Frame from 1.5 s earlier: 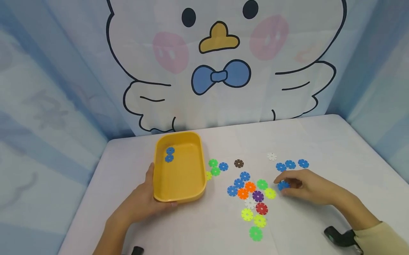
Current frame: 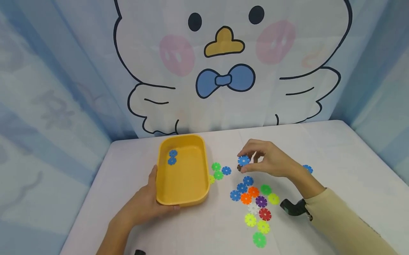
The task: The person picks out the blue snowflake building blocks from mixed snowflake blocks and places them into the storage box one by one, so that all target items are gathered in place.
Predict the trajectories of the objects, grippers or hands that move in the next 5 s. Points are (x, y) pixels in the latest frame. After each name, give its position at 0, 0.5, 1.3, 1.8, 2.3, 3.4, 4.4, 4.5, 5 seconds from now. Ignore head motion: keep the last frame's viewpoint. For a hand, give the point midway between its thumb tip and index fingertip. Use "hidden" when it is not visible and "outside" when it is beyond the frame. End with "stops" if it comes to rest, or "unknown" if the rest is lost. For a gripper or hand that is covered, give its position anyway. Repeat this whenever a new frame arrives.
blue snowflake block: (243, 161) (221, 155) (190, 151) (183, 147) (179, 149) (173, 147) (172, 166) (172, 167) (171, 169)
right hand: (241, 164) (219, 159) (188, 155) (181, 151) (176, 152) (169, 152) (170, 171) stops

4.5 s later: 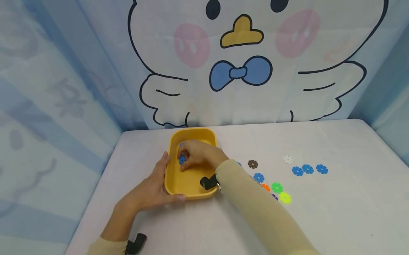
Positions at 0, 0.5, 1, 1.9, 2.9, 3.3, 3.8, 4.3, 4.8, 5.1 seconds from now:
right hand: (181, 165) (181, 162) (185, 161) (218, 157) (266, 168) (283, 168) (301, 167) (317, 169) (322, 169) (322, 169)

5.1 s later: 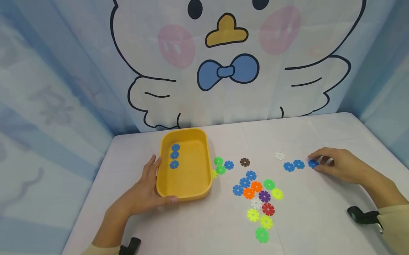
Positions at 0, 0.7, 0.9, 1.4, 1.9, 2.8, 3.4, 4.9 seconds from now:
blue snowflake block: (313, 164) (318, 165) (320, 167) (316, 166) (300, 158) (257, 146) (230, 141) (176, 154)
right hand: (312, 164) (312, 168) (312, 168) (311, 165) (296, 157) (254, 147) (228, 143) (174, 155)

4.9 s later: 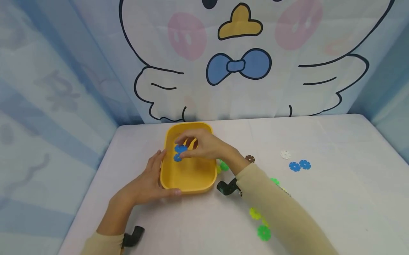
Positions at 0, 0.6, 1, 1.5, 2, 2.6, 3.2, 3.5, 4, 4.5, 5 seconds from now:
blue snowflake block: (182, 149) (179, 160) (178, 167) stops
right hand: (180, 150) (175, 161) (175, 168) (174, 169) (176, 166) (186, 170) (203, 172) (216, 171) (246, 168) (272, 166) (294, 163)

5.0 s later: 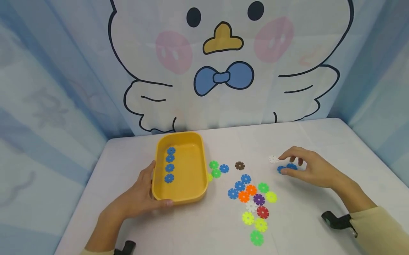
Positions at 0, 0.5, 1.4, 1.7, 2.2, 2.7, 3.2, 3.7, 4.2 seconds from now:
blue snowflake block: (292, 166) (292, 166) (292, 168) (292, 168) (295, 168) (297, 168) (296, 168) (285, 162) (267, 154)
right hand: (280, 166) (294, 165) (291, 166) (292, 166) (291, 170) (292, 171) (292, 168) (281, 162) (264, 155)

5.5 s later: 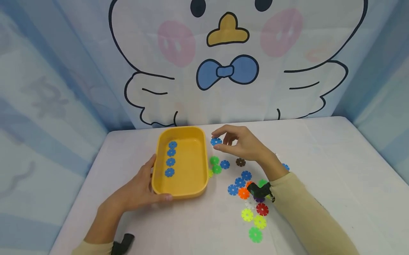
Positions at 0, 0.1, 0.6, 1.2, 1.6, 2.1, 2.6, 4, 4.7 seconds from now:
blue snowflake block: (216, 142) (212, 141) (192, 144) (175, 149) (172, 162) (169, 181) (168, 186) stops
right hand: (215, 144) (211, 143) (192, 145) (174, 151) (171, 164) (168, 182) (166, 186) (201, 172) (234, 171)

